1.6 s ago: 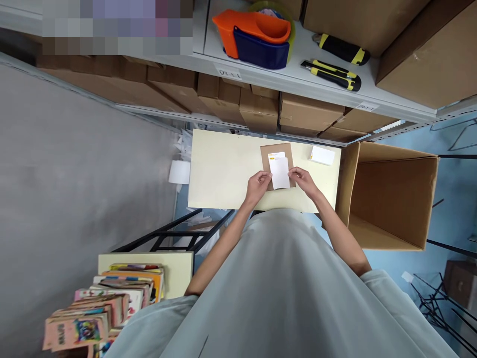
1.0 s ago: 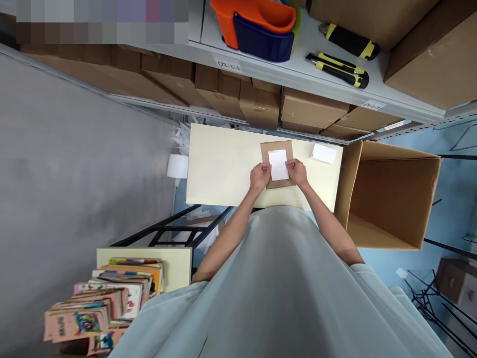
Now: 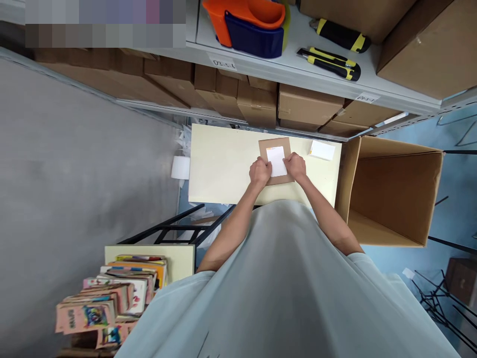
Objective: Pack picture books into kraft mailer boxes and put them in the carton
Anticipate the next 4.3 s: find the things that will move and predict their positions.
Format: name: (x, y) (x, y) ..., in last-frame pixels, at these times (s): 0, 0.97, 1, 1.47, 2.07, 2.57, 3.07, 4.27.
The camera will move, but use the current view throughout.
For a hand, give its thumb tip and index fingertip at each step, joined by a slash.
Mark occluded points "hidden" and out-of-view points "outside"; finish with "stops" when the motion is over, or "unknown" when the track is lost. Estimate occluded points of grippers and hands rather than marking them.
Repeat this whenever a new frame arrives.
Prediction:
kraft mailer box: (276, 161) (276, 161) (276, 161) (276, 161) (274, 163) (270, 169) (270, 167) (266, 164)
white shipping label: (277, 161) (276, 161) (277, 160) (278, 158) (274, 162) (265, 169) (268, 166) hidden
orange and blue tape dispenser: (247, 24) (247, 24) (247, 24) (247, 24) (247, 24) (247, 24) (247, 24) (275, 161)
left hand: (270, 164)/(268, 163) (272, 163)/(269, 146) (273, 166)/(271, 149) (276, 186)/(275, 169) (273, 178)/(273, 176) (268, 191)/(269, 190) (253, 172)/(250, 162) (232, 168)/(232, 149)
right hand: (285, 160)/(285, 160) (282, 161)/(282, 147) (282, 164)/(281, 150) (284, 180)/(278, 168) (275, 166)/(289, 153) (268, 167)/(273, 153) (277, 164)/(291, 154) (264, 179)/(276, 168)

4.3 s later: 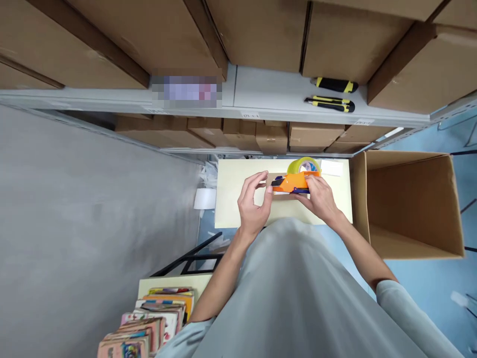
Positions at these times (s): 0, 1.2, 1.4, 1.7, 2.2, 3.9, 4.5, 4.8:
kraft mailer box: (277, 187) (277, 187) (277, 187) (277, 187) (277, 187) hidden (280, 174) (279, 178)
white shipping label: hidden (296, 189) (296, 189) (296, 189) (296, 189) hidden (286, 168) (291, 172)
orange and blue tape dispenser: (297, 180) (322, 209) (325, 210) (324, 214) (336, 201) (318, 198) (314, 199) (306, 205)
left hand: (270, 188)/(269, 174) (306, 211)/(309, 206) (306, 212)/(307, 211) (302, 217)/(302, 218) (291, 208)/(290, 210) unknown
right hand: (290, 196)/(298, 185) (316, 222)/(321, 213) (318, 221)/(324, 213) (321, 227)/(328, 222) (331, 209)/(337, 205) (315, 203)/(317, 200) (310, 205)/(311, 201) (306, 210)/(306, 207)

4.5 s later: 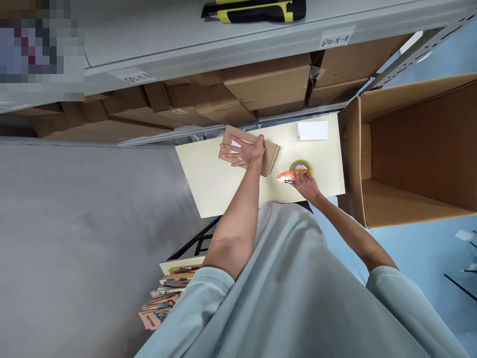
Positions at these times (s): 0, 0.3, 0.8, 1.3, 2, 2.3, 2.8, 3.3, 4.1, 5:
kraft mailer box: (250, 150) (249, 156) (250, 164) (244, 170) (250, 180) (255, 183) (250, 182) (246, 167) (247, 172) (250, 175)
white shipping label: (242, 147) (246, 153) (249, 161) (242, 166) (250, 178) (255, 184) (251, 180) (247, 165) (247, 169) (250, 171)
orange and blue tape dispenser: (296, 174) (287, 182) (306, 164) (282, 166) (308, 170) (304, 154) (296, 167) (286, 181) (289, 163) (297, 160)
left hand: (265, 135)/(241, 132) (267, 154)/(239, 138) (269, 170)/(248, 145) (262, 163)/(226, 157) (266, 186)/(253, 158) (267, 195)/(265, 166) (264, 186)/(240, 170) (258, 159)/(234, 148) (264, 169)/(247, 151) (269, 173)/(253, 153)
right hand: (291, 183)/(293, 177) (286, 189)/(288, 184) (304, 172)/(306, 163) (284, 172)/(282, 166) (307, 176)/(306, 169) (308, 158)/(306, 153) (292, 174)/(295, 165) (288, 187)/(285, 182) (287, 172)/(290, 163) (295, 169)/(299, 162)

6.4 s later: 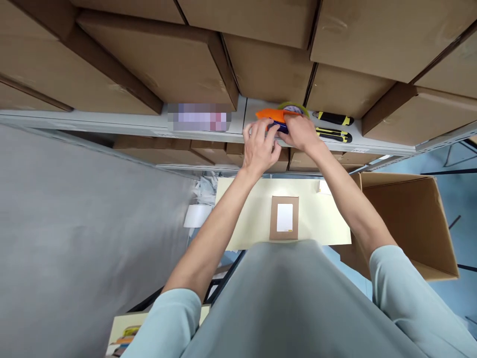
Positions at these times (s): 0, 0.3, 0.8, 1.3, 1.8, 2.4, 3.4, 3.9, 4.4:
kraft mailer box: (285, 218) (285, 218) (288, 215) (287, 215) (289, 216) (290, 211) (288, 210) (287, 209) (298, 222)
white shipping label: (285, 218) (285, 218) (289, 215) (287, 215) (289, 216) (290, 211) hidden hidden (299, 223)
left hand: (280, 142)/(280, 126) (282, 139)/(278, 123) (280, 221)/(275, 208) (287, 228)/(269, 212) (287, 228)/(269, 211) (283, 223)/(277, 198) (284, 214)/(266, 204) (272, 210)/(275, 209) (278, 225)/(280, 213)
right hand: (275, 130)/(283, 120) (271, 121)/(282, 111) (306, 216)/(304, 217) (295, 227)/(290, 229) (293, 214)/(295, 209) (303, 218)/(303, 208) (293, 210)/(307, 203) (302, 208)/(304, 201) (318, 235)/(321, 229)

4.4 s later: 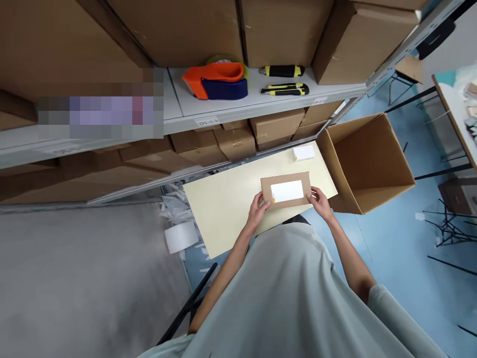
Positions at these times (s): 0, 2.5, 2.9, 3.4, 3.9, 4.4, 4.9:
kraft mailer box: (286, 191) (335, 145) hidden hidden hidden hidden hidden
left hand: (269, 202)/(266, 191) (348, 154)/(347, 153) (318, 174)/(313, 176) outside outside outside outside

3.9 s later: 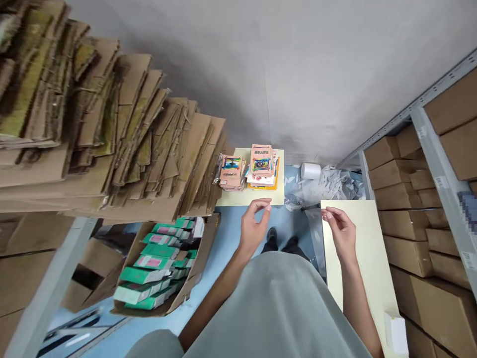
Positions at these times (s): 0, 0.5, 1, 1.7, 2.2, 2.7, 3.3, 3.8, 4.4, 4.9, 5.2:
pink picture book: (262, 161) (262, 161) (260, 161) (283, 164) (386, 240) (426, 286) (425, 267) (413, 261) (428, 275) (433, 280) (432, 279)
left hand: (269, 205)/(269, 208) (252, 173)/(249, 174) (250, 166)/(251, 164) (272, 163)/(274, 162) (381, 231)/(372, 224) (427, 277)/(411, 266) (420, 263)/(410, 256) (410, 247)/(402, 242) (432, 274)/(415, 263) (440, 286)/(426, 277) (433, 269)/(419, 259)
right hand: (327, 213)/(326, 211) (283, 171)/(281, 171) (269, 168)/(267, 165) (291, 174)/(292, 173) (398, 261)/(390, 253) (440, 315)/(428, 303) (416, 270)/(422, 271) (417, 274)/(405, 271) (437, 290)/(420, 286) (431, 286)/(422, 282) (442, 299)/(425, 290)

